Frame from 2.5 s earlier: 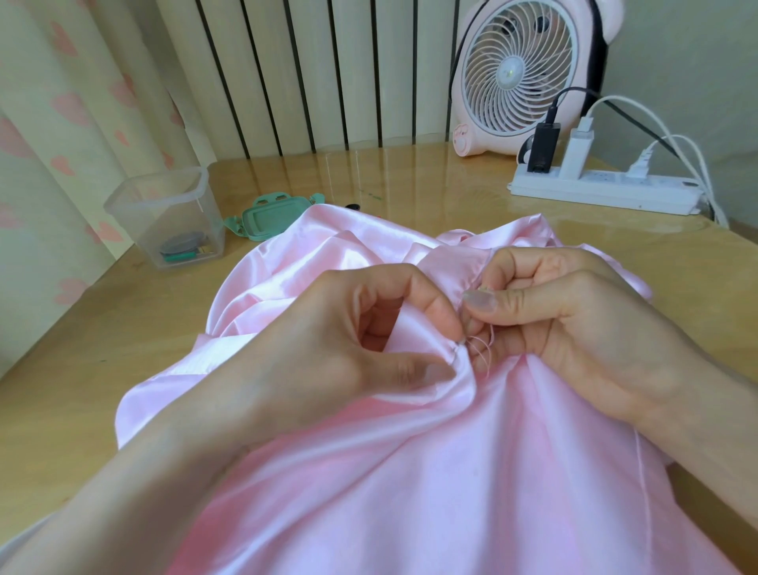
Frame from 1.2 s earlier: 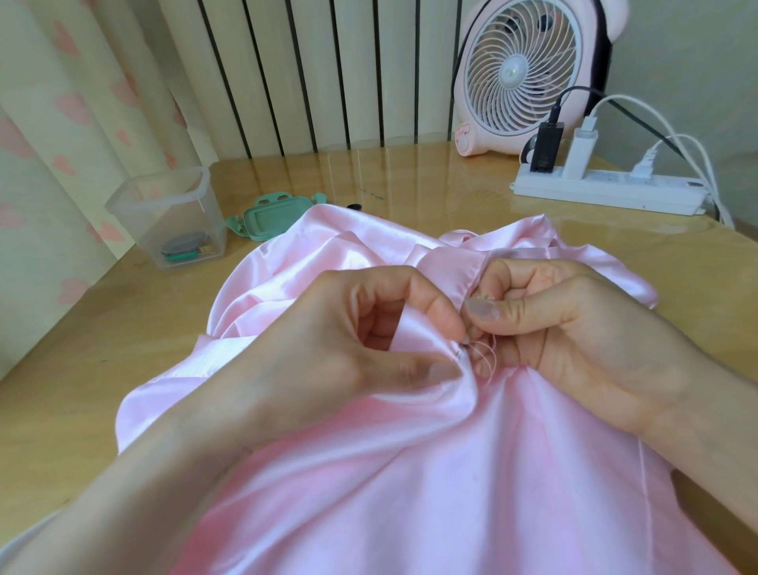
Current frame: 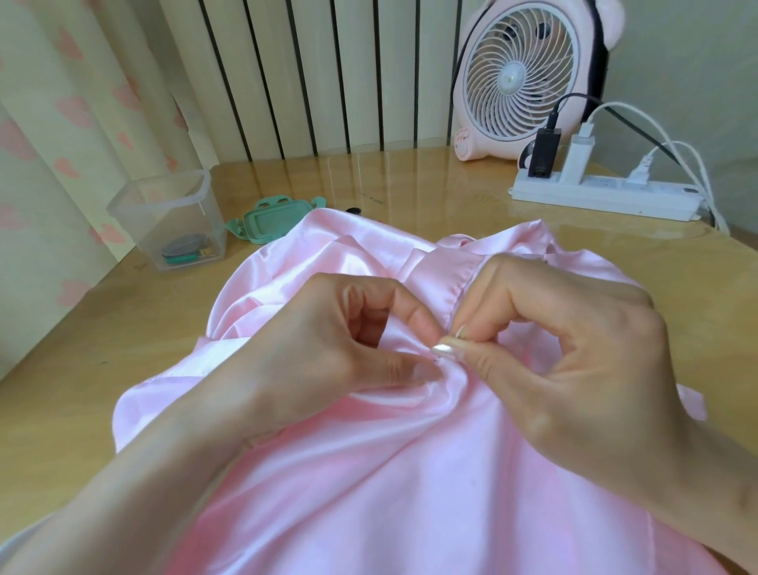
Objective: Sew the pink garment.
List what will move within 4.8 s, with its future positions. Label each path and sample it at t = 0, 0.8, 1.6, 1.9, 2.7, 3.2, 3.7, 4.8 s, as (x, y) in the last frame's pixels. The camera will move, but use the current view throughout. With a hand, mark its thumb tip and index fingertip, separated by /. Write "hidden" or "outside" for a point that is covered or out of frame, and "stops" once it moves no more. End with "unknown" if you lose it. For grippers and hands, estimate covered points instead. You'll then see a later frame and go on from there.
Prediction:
threaded sewing needle: (457, 334) (465, 313) (469, 298) (469, 297) (470, 303) (472, 307) (473, 310) (468, 300)
left hand: (447, 383)/(450, 357) (459, 357)/(441, 281) (442, 343)/(451, 327) (437, 344)/(452, 325) (437, 346)/(445, 319) (459, 355)/(461, 334) (475, 350)/(457, 347) (438, 318)/(453, 337)
right hand: (453, 328)/(482, 348) (472, 307)/(499, 299) (486, 293)/(496, 279) (491, 291)/(504, 279) (473, 299)/(506, 282) (481, 316)/(511, 297) (489, 302)/(511, 301) (479, 300)/(508, 290)

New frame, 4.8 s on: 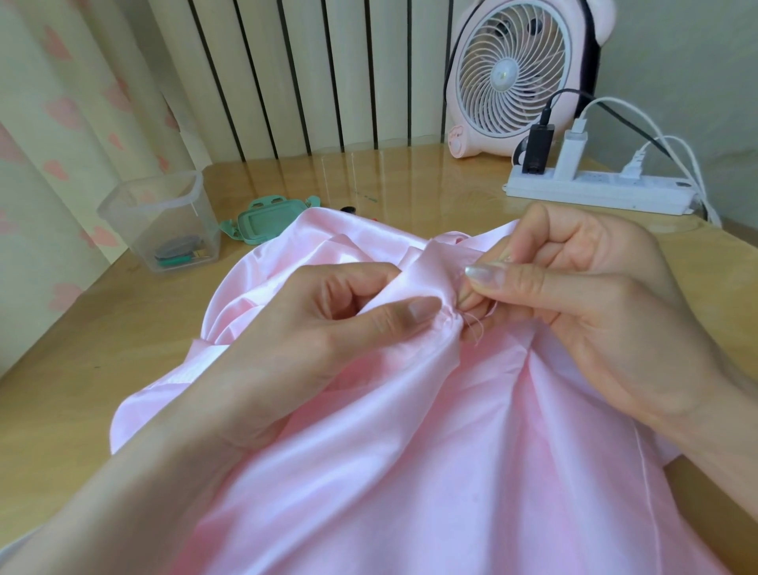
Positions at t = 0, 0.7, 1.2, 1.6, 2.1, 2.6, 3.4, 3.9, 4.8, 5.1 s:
threaded sewing needle: (463, 298) (458, 299) (469, 302) (480, 282) (492, 279) (466, 299) (466, 303) (469, 310) (465, 300) (452, 307)
left hand: (433, 316)/(448, 335) (446, 317)/(428, 337) (452, 321)/(414, 350) (446, 297)/(418, 344) (431, 339)/(435, 313) (433, 338)/(434, 311) (428, 335)/(436, 308) (436, 333)/(436, 307) (350, 236)/(345, 241) (453, 311)/(421, 310)
right hand: (473, 297)/(502, 287) (467, 286)/(508, 277) (455, 298)/(480, 314) (447, 307)/(495, 304) (471, 303)/(512, 298) (462, 308)/(499, 294) (490, 296)/(512, 290) (493, 304)/(515, 297) (468, 332)/(511, 301) (483, 310)/(507, 314)

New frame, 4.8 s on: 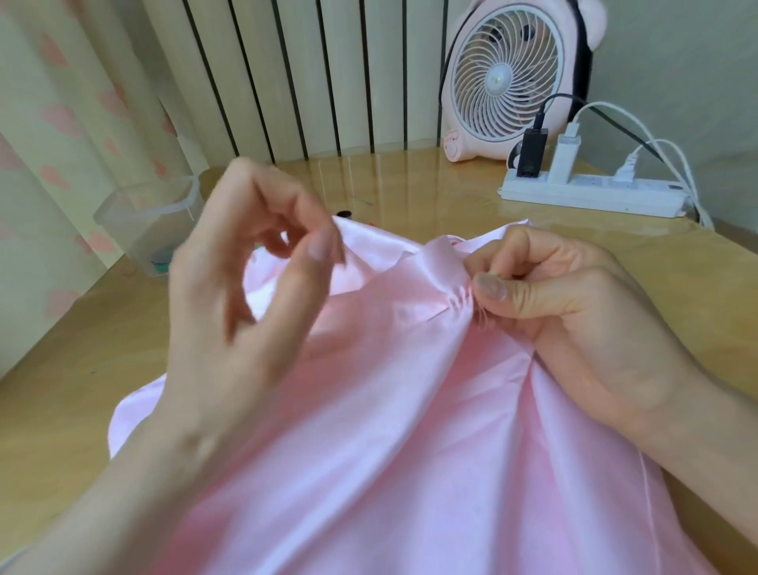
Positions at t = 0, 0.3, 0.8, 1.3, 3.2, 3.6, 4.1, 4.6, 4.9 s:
pink satin garment: (420, 417) (418, 422) (418, 417) (415, 413) (422, 350) (423, 353) (421, 355) (416, 362) (418, 378)
threaded sewing needle: (456, 305) (443, 311) (420, 307) (413, 319) (214, 164) (205, 179) (229, 183) (263, 178) (289, 277)
left hand: (343, 242)/(337, 246) (444, 315)/(413, 314) (419, 301)/(405, 313) (408, 304)/(404, 311) (238, 195)/(271, 204) (217, 183)/(228, 196) (247, 200)/(258, 220) (277, 202)/(290, 227) (383, 270)/(362, 283)
right hand: (459, 336)/(501, 305) (473, 314)/(497, 318) (446, 310)/(454, 314) (445, 307)/(413, 254) (516, 266)/(505, 273) (503, 267)/(505, 279) (492, 288)/(481, 292) (477, 333)/(481, 323) (502, 358)/(485, 311)

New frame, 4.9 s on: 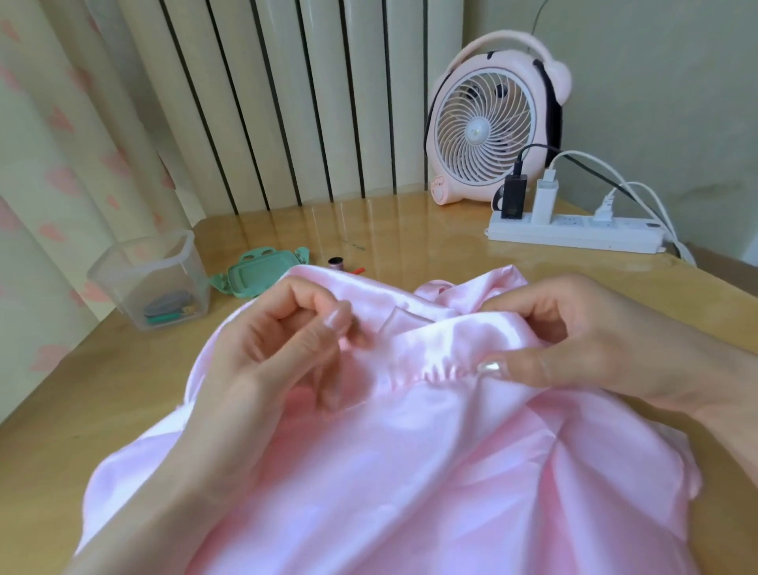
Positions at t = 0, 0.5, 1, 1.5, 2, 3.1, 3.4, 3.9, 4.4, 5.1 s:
pink satin garment: (409, 439) (412, 463) (412, 469) (407, 466) (407, 470) (399, 490) (399, 491) (403, 478) (400, 476) (400, 484)
threaded sewing needle: (274, 343) (320, 516) stops
left hand: (367, 333)/(347, 346) (402, 403)/(389, 385) (368, 395)/(359, 404) (376, 393)/(358, 408) (393, 401)/(372, 404) (414, 428)/(413, 392) (393, 422)/(412, 394) (382, 394)/(388, 364) (430, 427)/(397, 403) (411, 427)/(387, 447)
right hand: (489, 422)/(475, 362) (476, 383)/(502, 373) (463, 383)/(512, 381) (463, 380)/(512, 387) (460, 399)/(503, 385) (435, 406)/(444, 383) (433, 416)/(420, 397) (419, 407)/(411, 399) (445, 409)/(445, 414) (435, 410)/(443, 410)

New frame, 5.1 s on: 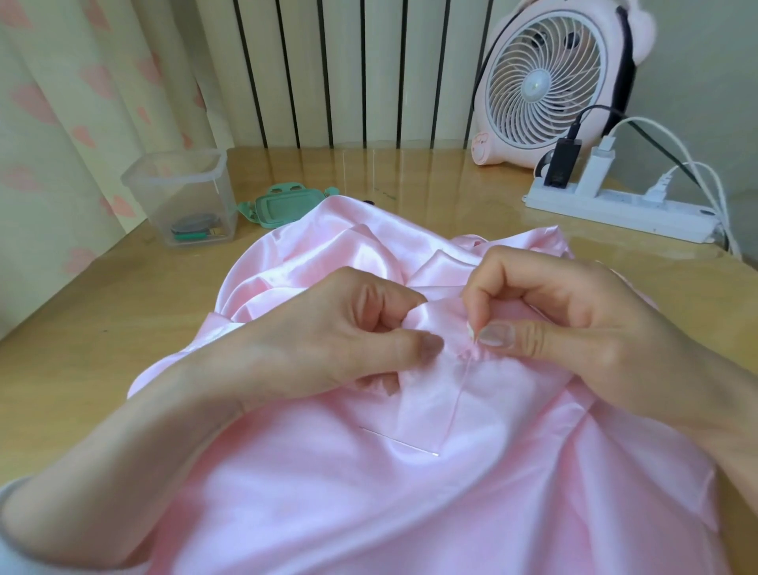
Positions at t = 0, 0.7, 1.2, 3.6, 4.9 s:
pink satin garment: (426, 405) (431, 405) (416, 394) (433, 318) (364, 402)
threaded sewing needle: (398, 441) (398, 441) (398, 441) (398, 441) (383, 468)
left hand: (447, 353)/(412, 375) (417, 341)/(405, 372) (331, 299)/(324, 304) (423, 345)/(431, 316) (394, 310)/(424, 278)
right hand: (472, 342)/(482, 341) (491, 342)/(480, 311) (588, 337)/(554, 301) (391, 386)/(381, 410) (390, 446)/(374, 466)

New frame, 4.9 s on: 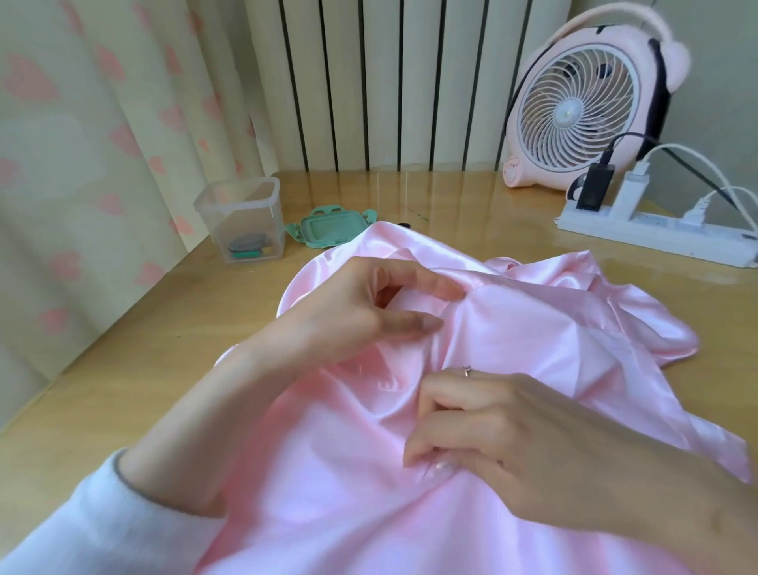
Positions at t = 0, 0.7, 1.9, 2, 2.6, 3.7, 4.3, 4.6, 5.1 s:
pink satin garment: (409, 409) (439, 377) (458, 382) (458, 382) (460, 384) (447, 391) (441, 396) stops
threaded sewing needle: (426, 468) (462, 353) (494, 349) (494, 350) (494, 352) (472, 353) (476, 353) stops
left hand: (436, 327)/(464, 299) (482, 328)/(504, 269) (500, 330)/(528, 264) (502, 329)/(530, 266) (487, 331)/(538, 264) (488, 312)/(501, 283) (485, 315)/(503, 295) stops
right hand: (432, 449)/(418, 467) (491, 396)/(469, 374) (522, 385)/(515, 375) (513, 389)/(519, 378) (514, 383)/(517, 379) (459, 371)/(471, 367) (462, 383)/(472, 374) stops

